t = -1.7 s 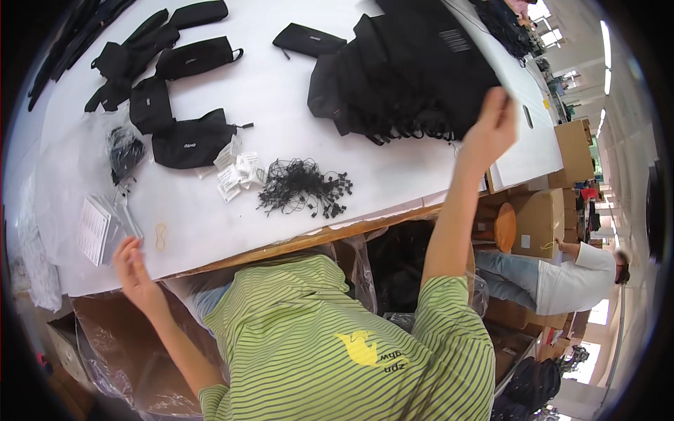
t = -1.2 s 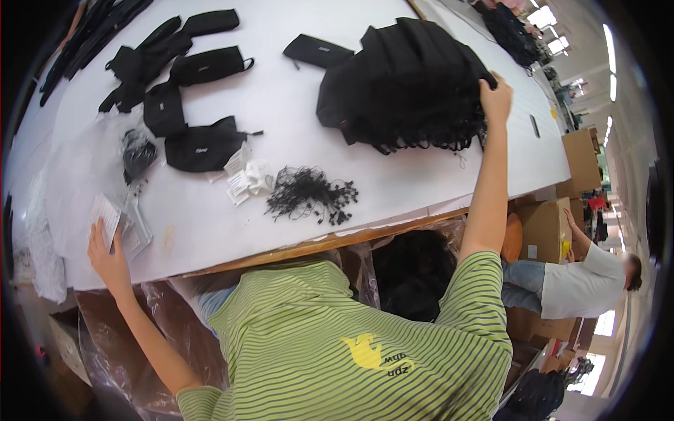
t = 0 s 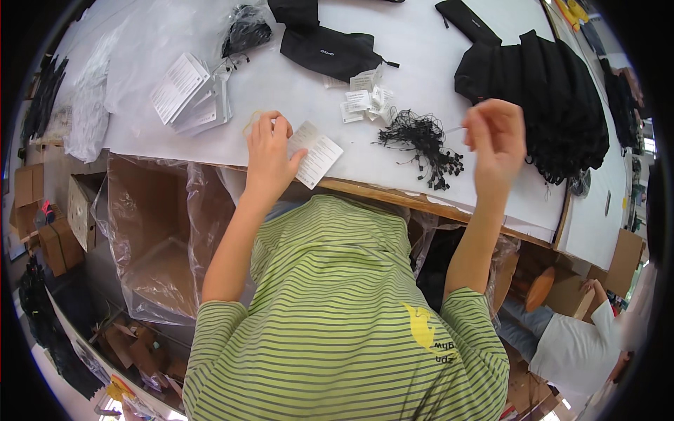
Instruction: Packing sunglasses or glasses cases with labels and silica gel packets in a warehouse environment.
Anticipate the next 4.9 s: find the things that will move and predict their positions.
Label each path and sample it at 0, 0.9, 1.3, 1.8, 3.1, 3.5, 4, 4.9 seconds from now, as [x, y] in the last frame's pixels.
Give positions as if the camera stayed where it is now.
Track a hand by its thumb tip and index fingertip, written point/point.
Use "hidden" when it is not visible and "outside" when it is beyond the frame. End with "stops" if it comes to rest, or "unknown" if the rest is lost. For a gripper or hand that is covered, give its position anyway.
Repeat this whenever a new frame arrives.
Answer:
black zippered glasses pouch: [329, 53] [329, 53] [329, 53] [329, 53] [321, 103] stops
black and white hang tags: [315, 154] [333, 170] [332, 175] [359, 182] hidden hidden [342, 158] [350, 164]
black tag string: [455, 128] [362, 146] [365, 165] [360, 159] [326, 167] [320, 168] [343, 164] [347, 173]
left hand: [302, 144]/[288, 127] [340, 170]/[346, 153] [341, 179]/[345, 169] [354, 155]/[354, 155] [308, 169]/[309, 156] [312, 171]/[309, 163] [321, 173]/[317, 170] [333, 170]/[335, 164]
right hand: [469, 115]/[475, 111] [364, 159]/[376, 138] [367, 167]/[371, 160] [365, 171]/[370, 168] [342, 168]/[345, 164] [333, 174]/[335, 165] [356, 168]/[362, 157] [350, 177]/[356, 180]

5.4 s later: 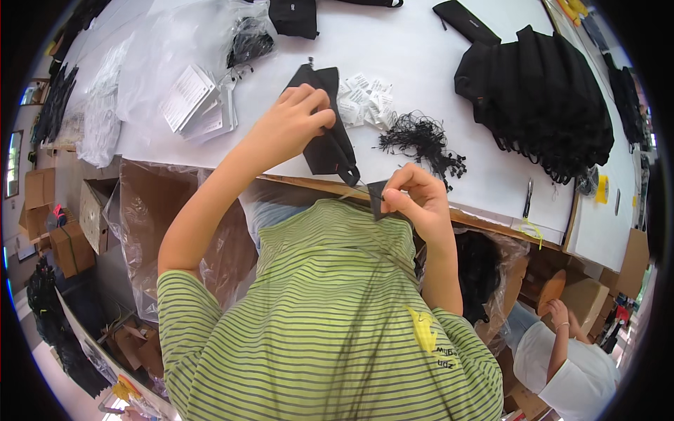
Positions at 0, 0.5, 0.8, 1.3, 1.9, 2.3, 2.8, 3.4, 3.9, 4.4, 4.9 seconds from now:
black zippered glasses pouch: [325, 126] [298, 143] [291, 152] [295, 156] [297, 153] [299, 155] [300, 157] [299, 160] [303, 158] [310, 126] [337, 155]
black and white hang tags: [380, 198] [345, 193] [342, 192] [350, 208] [362, 211] [364, 213] [362, 217] [363, 218] [365, 208] [404, 166] [489, 150]
black tag string: [365, 187] hidden hidden hidden hidden hidden hidden hidden hidden [380, 126] [447, 162]
left hand: [312, 134]/[324, 126] [286, 166]/[288, 154] [279, 177]/[289, 163] [281, 177]/[289, 162] [295, 177]/[298, 169] [295, 183]/[298, 175] [291, 182]/[294, 174] [294, 184]/[296, 172] [293, 176]/[292, 163] [302, 158]/[297, 143] [317, 177]/[317, 163]
right hand: [384, 195]/[389, 197] [327, 152]/[333, 149] [320, 152]/[323, 145] [324, 166]/[326, 160] [319, 165]/[321, 162] [318, 168]/[320, 165] [317, 171]/[317, 167] [316, 176]/[316, 172] [331, 177]/[325, 155] [376, 178]/[395, 134] [482, 162]/[477, 149]

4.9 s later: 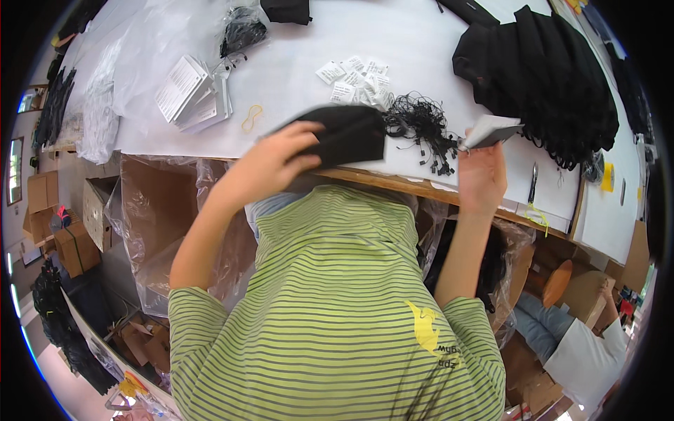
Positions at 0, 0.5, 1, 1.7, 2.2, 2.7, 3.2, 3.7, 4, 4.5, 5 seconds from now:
black zippered glasses pouch: [332, 137] [362, 207] [359, 196] [360, 195] [352, 187] [348, 153] [316, 149] [355, 188] [347, 185] [299, 145] [312, 139]
black and white hang tags: [491, 131] [482, 147] [456, 145] hidden hidden hidden hidden hidden hidden hidden hidden
black tag string: [448, 144] [457, 189] [450, 189] hidden hidden hidden hidden hidden hidden hidden hidden
left hand: [313, 161]/[312, 146] [349, 224]/[346, 210] [345, 226]/[346, 212] [351, 199]/[354, 190] [339, 109]/[338, 99] [313, 167]/[282, 131] [324, 153]/[315, 136] [362, 186]/[363, 159] [355, 175]/[356, 154] [293, 128]/[294, 118] [290, 132]/[298, 121]
right hand: [484, 144]/[478, 130] [493, 144]/[480, 148] [476, 147]/[474, 153] [371, 203]/[379, 195] [375, 209]/[381, 187] [375, 199]/[373, 180] [380, 173]/[379, 168] [396, 140]/[379, 131] [386, 135]/[391, 134] [352, 190]/[352, 171] [349, 193]/[342, 148]

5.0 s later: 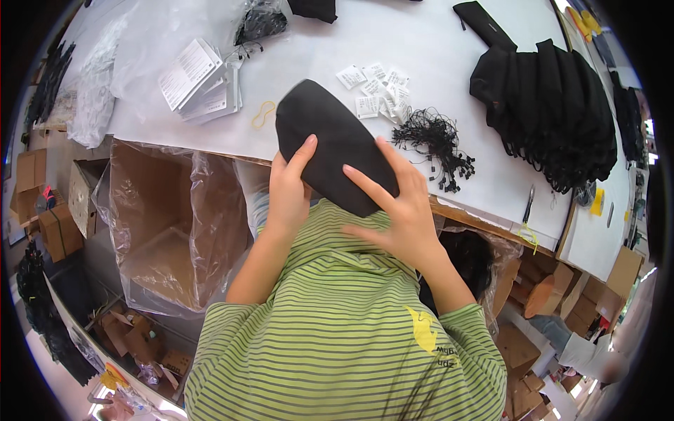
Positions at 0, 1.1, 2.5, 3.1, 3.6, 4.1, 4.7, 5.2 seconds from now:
black zippered glasses pouch: [333, 147] [353, 162] [593, 114] [614, 125] [619, 131] stops
black and white hang tags: hidden hidden [198, 65] [198, 64] [194, 67] [330, 119] [323, 108] [372, 151]
black tag string: hidden hidden hidden hidden hidden [462, 121] [485, 136] [402, 132]
left hand: [310, 137]/[315, 125] [289, 150]/[288, 144] [272, 132]/[281, 117] [217, 91]/[202, 65] [197, 82]/[199, 64] [319, 140]/[317, 123] [325, 115]/[324, 102] [369, 150]/[377, 127]
right hand: [365, 205]/[365, 160] [415, 172]/[424, 160] [599, 160]/[604, 158] [616, 149]/[626, 141] [498, 111]/[504, 109] [461, 122]/[464, 122] [511, 129]/[506, 128] [392, 131]/[393, 132]

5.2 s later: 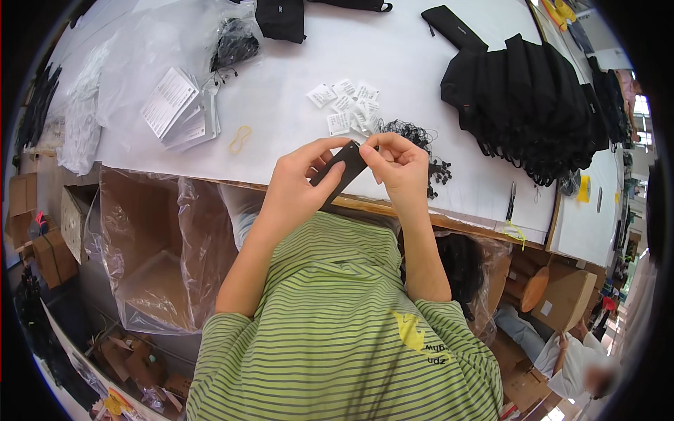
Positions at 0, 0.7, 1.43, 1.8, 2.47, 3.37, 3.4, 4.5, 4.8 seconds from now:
black zippered glasses pouch: [280, 19] [280, 19] [279, 16] [305, 97] [296, 129] stops
black and white hang tags: [339, 171] [345, 176] [358, 194] [375, 201] hidden [336, 171] [336, 171] [331, 187] [330, 188]
black tag string: [371, 147] [357, 144] [380, 161] [396, 174] [330, 177] [337, 183] [337, 183] [331, 189] [331, 189]
left hand: [340, 168]/[346, 144] [342, 166]/[347, 145] [277, 35]/[280, 23] [291, 56]/[289, 48] [317, 183]/[312, 174] [323, 186]/[324, 183] [324, 186]/[325, 185] [325, 195]/[322, 209] [325, 194]/[321, 206]
right hand: [360, 148]/[362, 148] [356, 152]/[360, 149] [385, 165]/[379, 171] [395, 174]/[389, 178] [341, 177]/[342, 171] [354, 170]/[354, 170] [351, 172]/[350, 172] [335, 187]/[338, 188] [334, 185]/[337, 189]

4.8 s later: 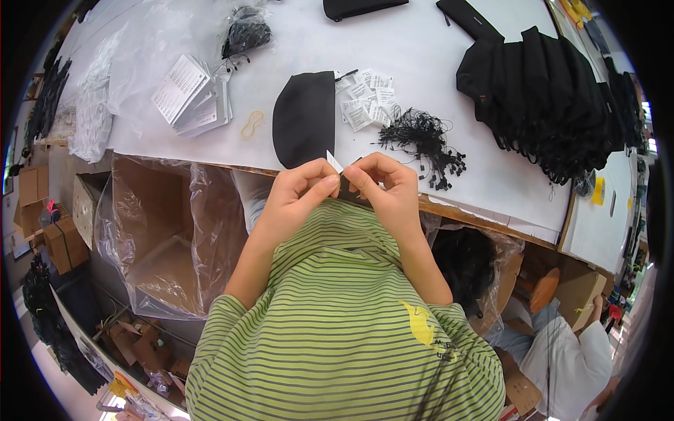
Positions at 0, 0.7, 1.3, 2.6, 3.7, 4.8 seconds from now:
black zippered glasses pouch: [304, 118] [325, 120] [295, 128] [305, 144] [301, 164] [302, 161]
black and white hang tags: [340, 173] [380, 169] [354, 173] [373, 145] [414, 125] [387, 109]
black tag string: [342, 175] [371, 161] [380, 178] hidden [385, 168] [380, 152]
left hand: [336, 179]/[332, 192] [320, 110]/[343, 100] [279, 132]/[284, 117] [292, 152]/[290, 144] [293, 182]/[289, 162] [294, 181]/[288, 166]
right hand: [346, 171]/[348, 175] [376, 154]/[374, 166] [408, 164]/[410, 176] [367, 166]/[379, 146] [432, 116]/[418, 116] [403, 104]/[393, 119]

